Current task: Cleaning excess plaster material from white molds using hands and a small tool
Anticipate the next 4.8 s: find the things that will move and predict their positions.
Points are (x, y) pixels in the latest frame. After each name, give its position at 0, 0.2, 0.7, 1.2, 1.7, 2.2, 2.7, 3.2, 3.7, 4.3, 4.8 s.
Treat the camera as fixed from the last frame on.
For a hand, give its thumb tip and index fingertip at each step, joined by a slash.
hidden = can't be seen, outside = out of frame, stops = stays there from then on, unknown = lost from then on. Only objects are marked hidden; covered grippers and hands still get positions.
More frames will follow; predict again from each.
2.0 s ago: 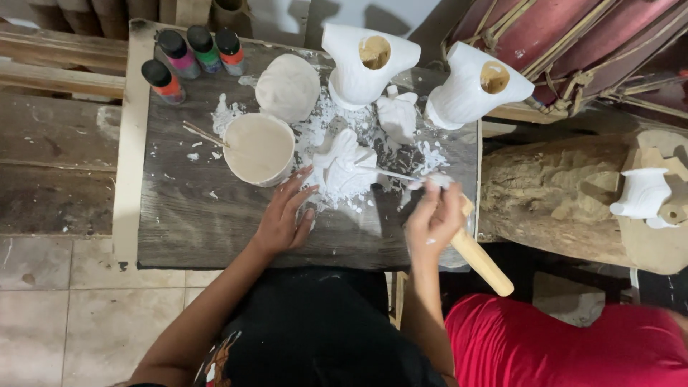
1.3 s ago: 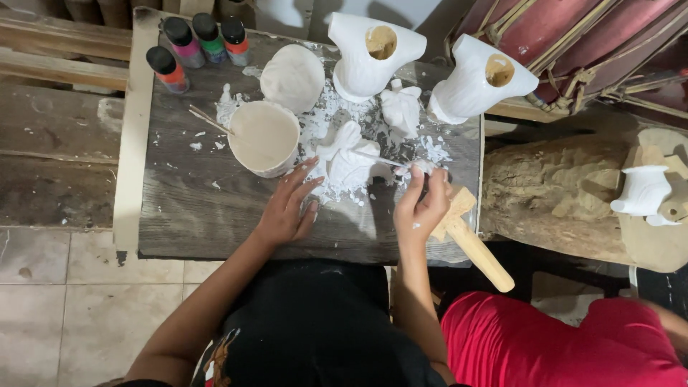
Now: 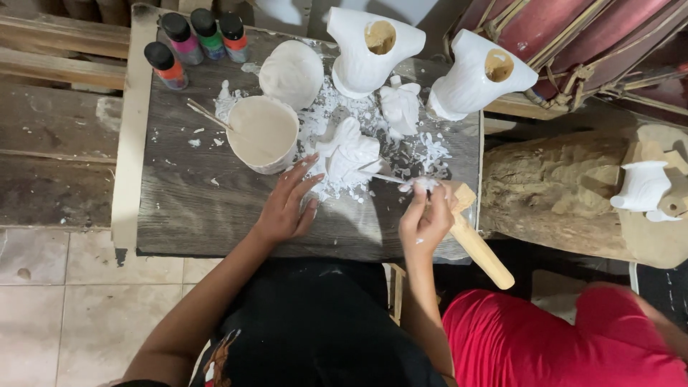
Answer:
thin plaster-coated brush tool: (393, 178) (406, 179) (368, 172) (355, 160) (369, 163) (377, 161) (407, 144) (305, 130) (277, 134) stops
left hand: (314, 198)/(322, 175) (313, 198)/(321, 175) (312, 198)/(320, 175) (311, 197)/(319, 174) (311, 197)/(318, 173) (312, 198)/(319, 175) (320, 197)/(323, 180) (318, 196)/(324, 192) (315, 186)/(321, 181) (345, 192)/(327, 166) (354, 172)/(352, 160)
right hand: (422, 186)/(414, 186) (432, 189)/(425, 186) (390, 175)/(387, 180) (378, 163)/(375, 172) (391, 169)/(390, 179) (404, 169)/(400, 174) (438, 172)/(438, 172) (331, 146)/(326, 119) (403, 192)/(406, 167) (393, 200)/(413, 170) (370, 177)/(373, 169)

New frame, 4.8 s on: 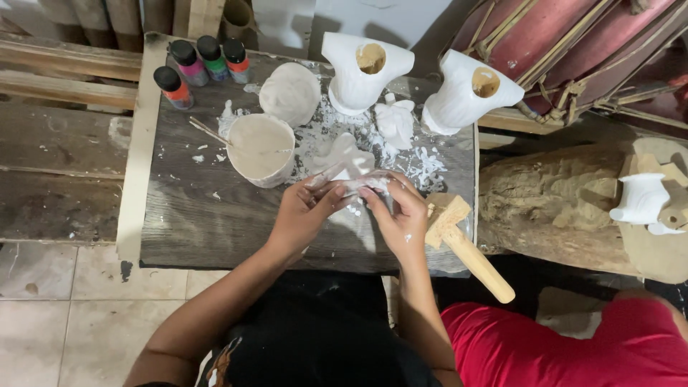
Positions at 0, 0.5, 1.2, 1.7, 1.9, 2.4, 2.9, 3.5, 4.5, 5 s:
left hand: (347, 186)/(346, 175) (354, 183)/(353, 162) (357, 178)/(348, 165) (357, 183)/(346, 150) (362, 182)/(351, 152) (345, 176)/(335, 151) (335, 194)/(330, 179) (309, 173)/(318, 171) (309, 194)/(318, 214) (312, 200)/(321, 189)
right hand: (362, 190)/(365, 183) (366, 184)/(373, 188) (368, 175)/(373, 178) (401, 170)/(396, 173) (397, 171)/(392, 173) (403, 185)/(407, 176) (383, 210)/(399, 191) (388, 205)/(403, 185) (393, 164)/(415, 152) (401, 161)/(408, 149)

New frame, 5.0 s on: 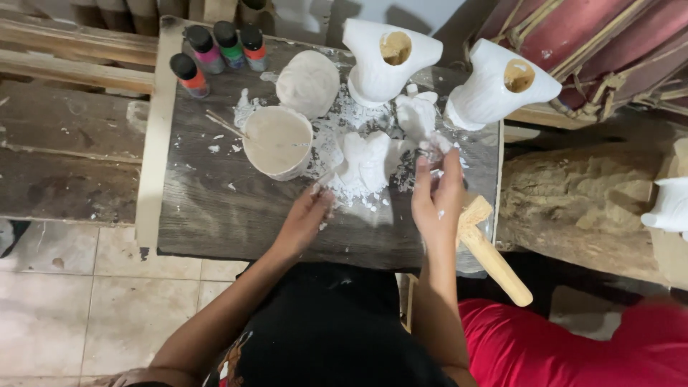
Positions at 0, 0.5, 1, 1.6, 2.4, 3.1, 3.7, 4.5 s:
thin plaster-coated brush tool: (292, 145) hidden hidden (331, 134) (404, 169) (394, 189) (398, 191) (384, 196)
left hand: (331, 195)/(340, 185) (346, 211)/(339, 196) (337, 206)/(338, 196) (333, 204)/(334, 194) (331, 199)/(330, 192) stops
right hand: (426, 160)/(434, 147) (302, 146)/(302, 136) (286, 121)/(286, 123) (367, 122)/(364, 123) (453, 174)/(452, 173) (427, 192)/(422, 190) (428, 198)/(423, 200) (411, 203)/(410, 210)

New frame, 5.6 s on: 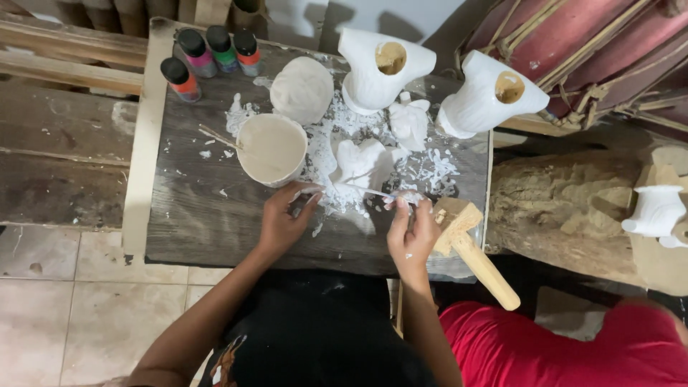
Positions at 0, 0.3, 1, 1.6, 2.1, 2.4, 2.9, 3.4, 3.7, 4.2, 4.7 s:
thin plaster-coated brush tool: (376, 192) (382, 193) (392, 154) (382, 176) (383, 191) (382, 191) (381, 158) (288, 147) stops
left hand: (321, 194)/(320, 186) (322, 201)/(317, 188) (328, 209)/(323, 202) (329, 206)/(320, 203) (320, 193)/(324, 188) (322, 195)/(325, 186) (322, 205)/(319, 194) (317, 206)/(317, 205) (308, 201)/(321, 201) (313, 193)/(326, 201) (309, 189)/(327, 196)
right hand: (402, 196)/(401, 207) (408, 199)/(403, 208) (421, 164)/(416, 173) (408, 181)/(405, 191) (411, 199)/(404, 207) (407, 196)/(402, 207) (425, 166)/(420, 164) (318, 130)/(333, 105) (429, 159)/(421, 158) (418, 165)/(413, 155) (415, 166)/(403, 163)

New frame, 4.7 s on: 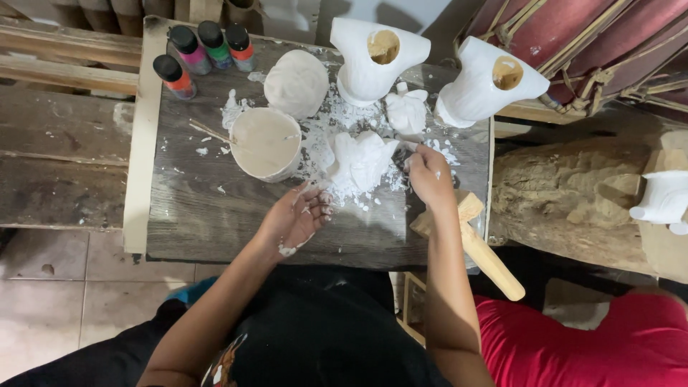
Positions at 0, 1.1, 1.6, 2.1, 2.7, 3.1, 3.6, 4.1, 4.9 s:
white plaster figurine with curved tail: (362, 158) (368, 146) (368, 158) (368, 165) (362, 163) (356, 160) (349, 156) (337, 153) (337, 153)
left hand: (307, 185)/(325, 191) (314, 192)/(335, 189) (307, 200)/(319, 170) (308, 208)/(322, 168) (317, 207)/(330, 177) (307, 200)/(318, 168) (302, 180)/(315, 172) (296, 190)/(309, 168) (323, 205)/(313, 208)
right hand: (414, 158)/(402, 156) (425, 174)/(418, 147) (420, 166)/(417, 149) (421, 167)/(417, 152) (415, 164)/(409, 145) (410, 157)/(400, 148) (400, 140)/(390, 156) (405, 150)/(394, 141) (285, 126)/(285, 135)

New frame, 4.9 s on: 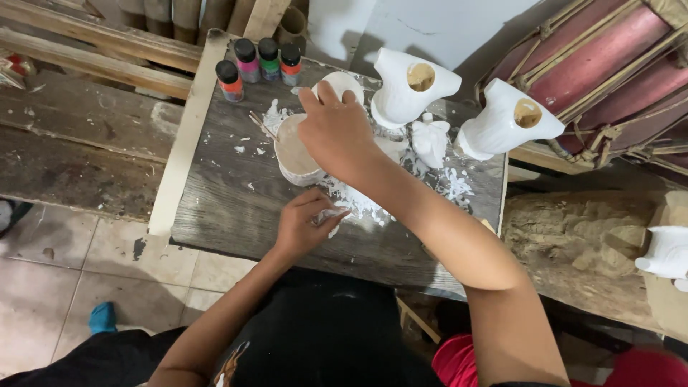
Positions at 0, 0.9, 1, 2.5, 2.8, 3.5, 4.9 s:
thin plaster-coated brush tool: hidden (372, 146) (391, 155) (388, 161) (382, 159) (406, 195) (400, 190)
left hand: (346, 211)/(336, 212) (337, 201)/(345, 199) stops
right hand: (325, 132)/(324, 140) (417, 132)/(399, 137) (450, 145)/(431, 146) (414, 158)/(401, 166) (412, 162)/(401, 171) (437, 203)/(425, 209) (429, 193)/(418, 199)

